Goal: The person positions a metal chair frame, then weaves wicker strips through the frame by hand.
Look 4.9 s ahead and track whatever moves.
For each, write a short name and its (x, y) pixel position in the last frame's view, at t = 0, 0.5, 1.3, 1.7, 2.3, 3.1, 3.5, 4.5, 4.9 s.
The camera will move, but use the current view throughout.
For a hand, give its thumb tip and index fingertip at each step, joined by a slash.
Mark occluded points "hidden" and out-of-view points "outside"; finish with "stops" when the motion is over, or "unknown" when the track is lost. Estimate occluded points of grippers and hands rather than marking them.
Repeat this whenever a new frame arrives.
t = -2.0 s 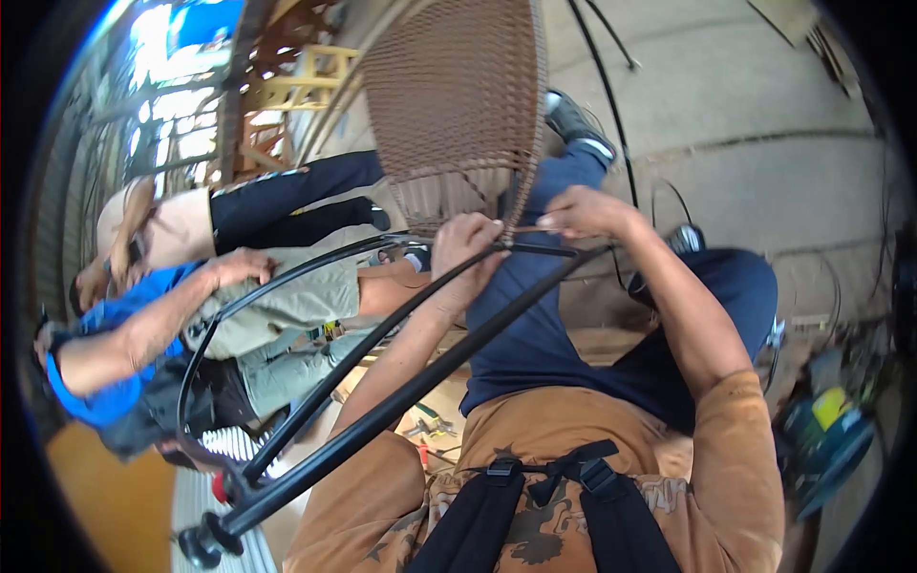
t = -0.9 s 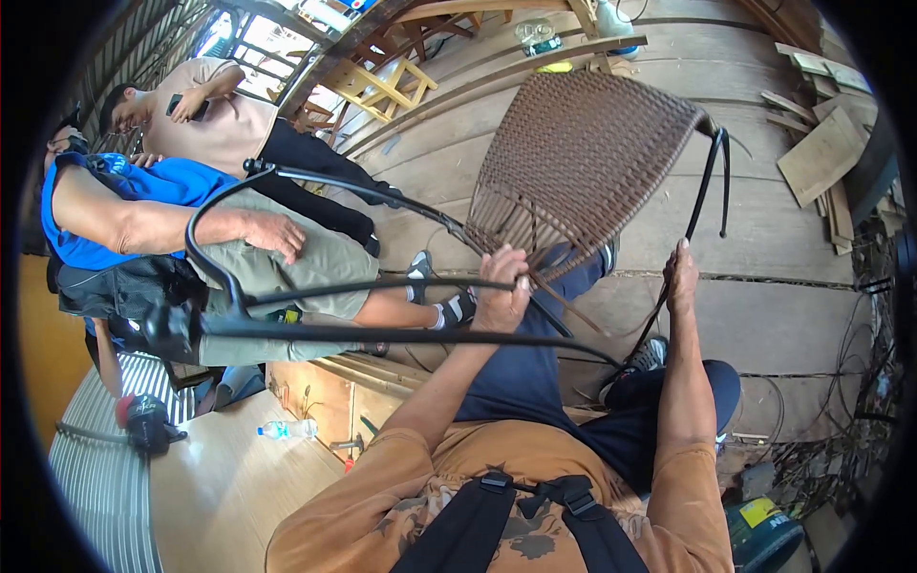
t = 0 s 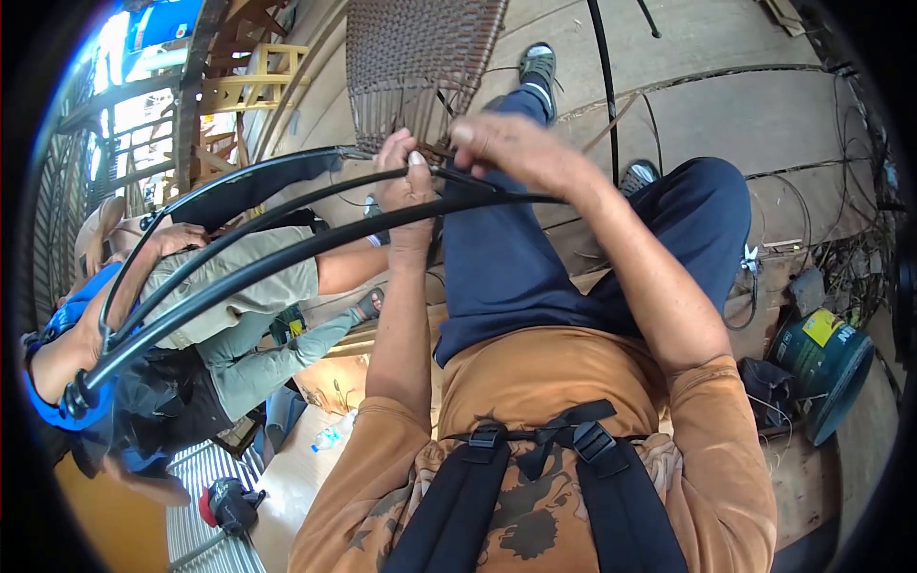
black metal chair frame with brown woven seat: (415, 64) (451, 64) (414, 26) (395, 12) (335, 60) (325, 68) stops
long brown wicker strip: (595, 140) (508, 182) (472, 158) (488, 126) (370, 97) (547, 123) (537, 117) (527, 112) (530, 108)
left hand: (413, 159)/(410, 145) (431, 171)/(429, 157) (380, 126)/(377, 108) (333, 86)/(372, 88) (303, 71)/(335, 77) (325, 115)/(337, 110) (377, 88)/(377, 85) stops
right hand: (456, 140)/(461, 138) (607, 45)/(597, 58) outside/(636, 42) outside/(594, 8) (379, 101)/(387, 94) (398, 77)/(422, 84) (404, 77)/(412, 81) (400, 69)/(417, 75) (409, 65)/(424, 71)

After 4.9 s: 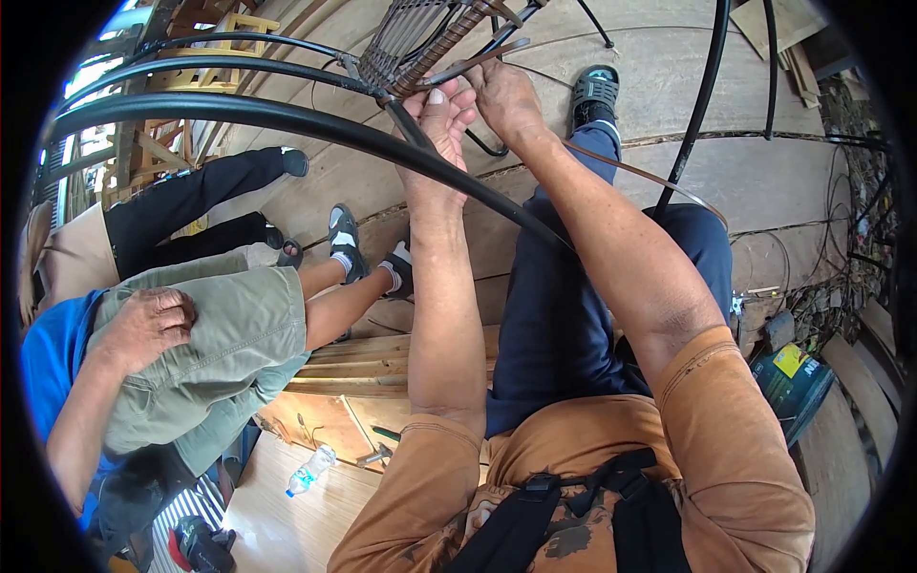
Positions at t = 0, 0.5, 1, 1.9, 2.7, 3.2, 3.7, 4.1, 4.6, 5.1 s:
long brown wicker strip: (623, 168) (487, 81) (462, 61) (458, 90) (443, 95) (429, 90) (438, 75) (440, 87) (448, 133) (471, 182)
left hand: (436, 92)/(437, 81) (446, 81)/(438, 74) (436, 63)/(433, 52) (458, 95)/(477, 102) (414, 97)/(421, 88) (426, 100)/(421, 81) (424, 81)/(424, 70) (443, 89)/(442, 85) (455, 157)/(454, 162) (504, 267)/(506, 263)
right hand: (467, 65)/(475, 75) (511, 83)/(536, 101) (489, 64)/(489, 60) (476, 92)/(472, 81) (455, 110)/(452, 122) (438, 97)/(433, 91) (453, 59)/(464, 59) (477, 73)/(483, 76) (808, 208)/(810, 165) (504, 130)/(494, 116)

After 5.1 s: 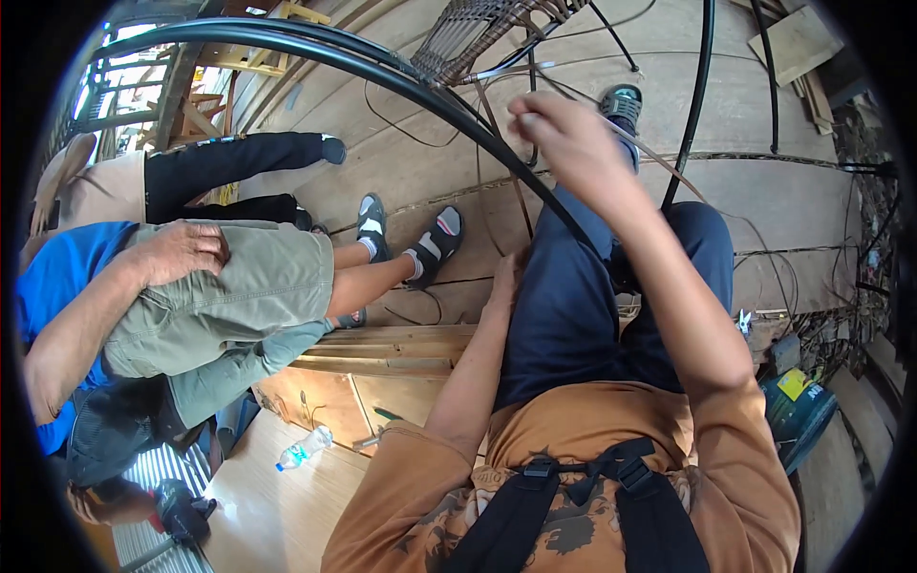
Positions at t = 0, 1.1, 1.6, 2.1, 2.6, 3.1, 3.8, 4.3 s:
long brown wicker strip: (509, 165) (499, 112) (508, 71) (598, 82) (517, 82) (510, 114) (520, 99) (516, 106)
left hand: (529, 256)/(530, 254) (479, 94)/(479, 75) (494, 69)/(496, 64) (500, 77)/(509, 91) (489, 78)/(485, 79) (526, 136)/(532, 149) (418, 29)/(415, 21) (373, 26)/(397, 37)
right hand: (542, 109)/(535, 100) (510, 120)/(516, 134) (500, 68)/(512, 79) (557, 111)/(541, 82) (483, 157)/(474, 151) (518, 100)/(516, 94) (533, 129)/(529, 136) (540, 136)/(539, 144)

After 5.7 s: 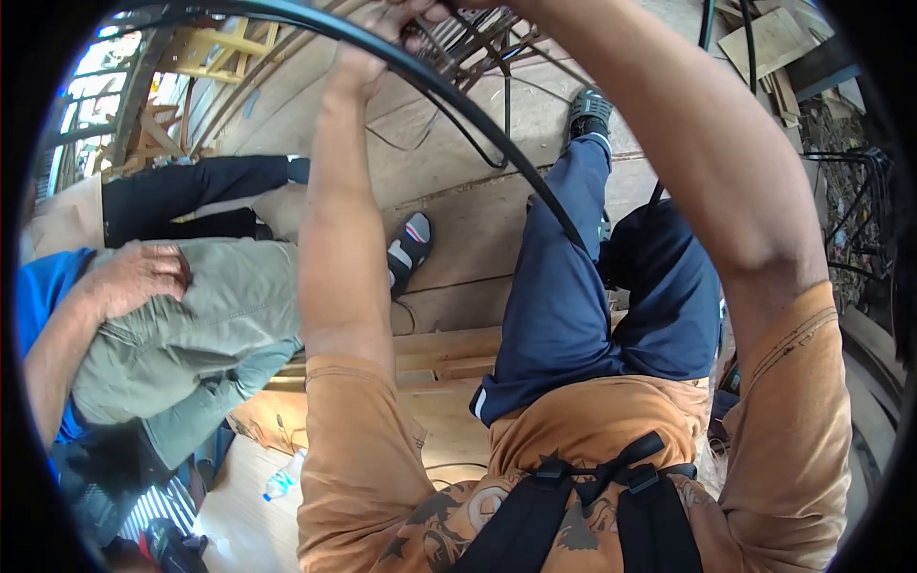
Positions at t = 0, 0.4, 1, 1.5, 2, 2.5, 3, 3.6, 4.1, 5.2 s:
long brown wicker strip: (480, 57) (621, 176) (655, 57) (661, 52) outside (429, 11) (620, 188) (655, 302) (634, 295) (665, 192)
left hand: outside/(435, 6) outside outside/(430, 9) outside/(461, 7) outside outside (456, 102)/(466, 100) (581, 201)/(608, 204) (561, 129)/(576, 136) (617, 147)/(631, 164)
right hand: outside (720, 76)/(675, 99) (680, 86)/(665, 105) (703, 93)/(676, 99) (536, 33)/(515, 51) (469, 67)/(468, 70) (681, 304)/(666, 298) (704, 413)/(680, 409) (655, 430)/(648, 398) (761, 228)/(759, 188)

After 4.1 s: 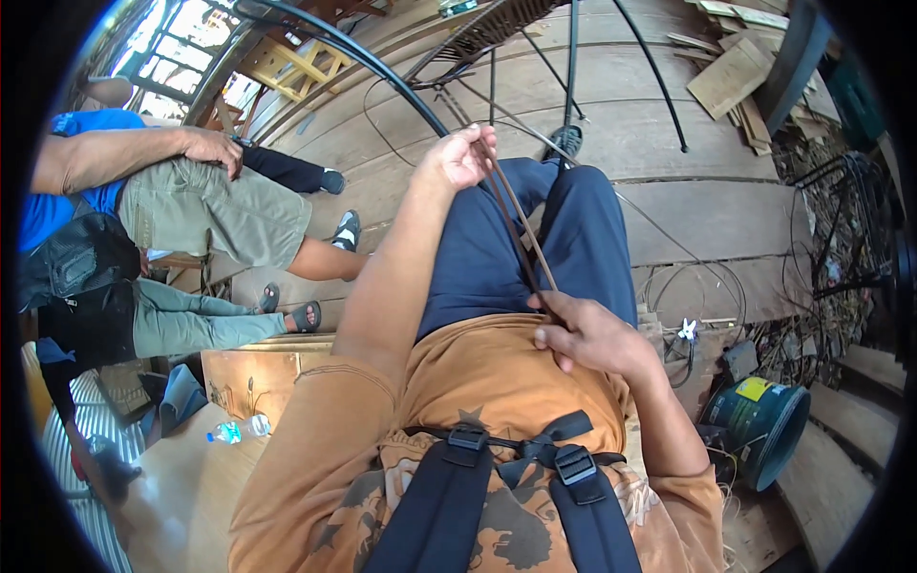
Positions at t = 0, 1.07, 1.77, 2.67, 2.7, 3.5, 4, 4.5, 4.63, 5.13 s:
long brown wicker strip: (519, 222) (540, 148) (557, 154) (593, 172) (595, 172) (613, 136) (634, 196) (668, 207) (620, 199) (588, 181)
left hand: (475, 126)/(487, 130) (495, 120)/(511, 132) (500, 115)/(516, 123) (526, 120)/(539, 131) (522, 121)/(535, 133) (519, 98)/(531, 104) (488, 113)/(502, 119) (516, 105)/(533, 108) (509, 112)/(524, 118) (498, 104)/(518, 105)
right hand: (540, 333)/(538, 312) (614, 145)/(619, 127) (722, 220)/(721, 196) (820, 321)/(826, 308) (794, 282)/(797, 268) unknown

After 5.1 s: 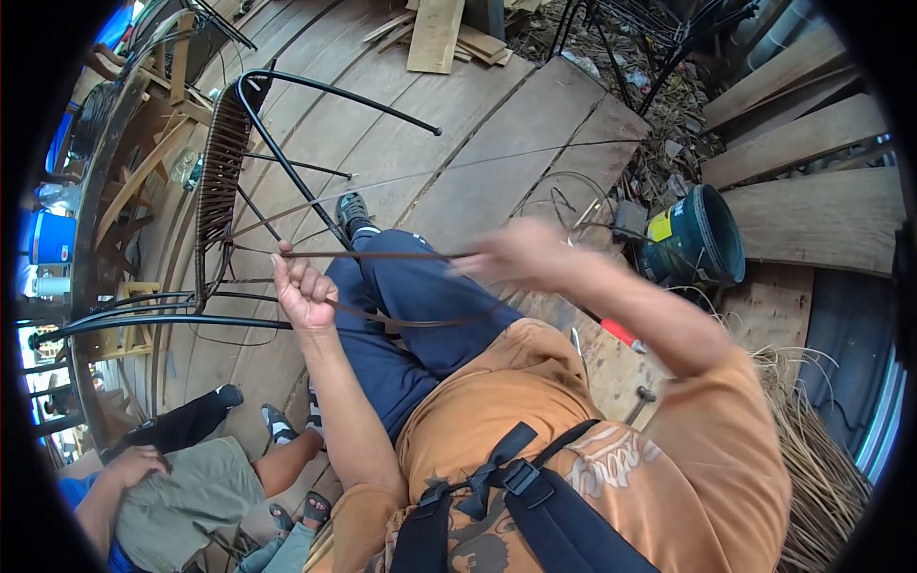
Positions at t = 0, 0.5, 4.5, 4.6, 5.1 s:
long brown wicker strip: (387, 255) (409, 197) (294, 319) (310, 322) (298, 286)
left hand: (277, 255)/(290, 242) (284, 262)/(298, 256) (338, 337)/(347, 332) (352, 343)/(356, 340) (296, 342)/(319, 342)
right hand: (488, 255)/(496, 253) (586, 161)/(577, 149) (529, 162)/(525, 145) (364, 210)/(364, 202) (336, 289)/(344, 285)

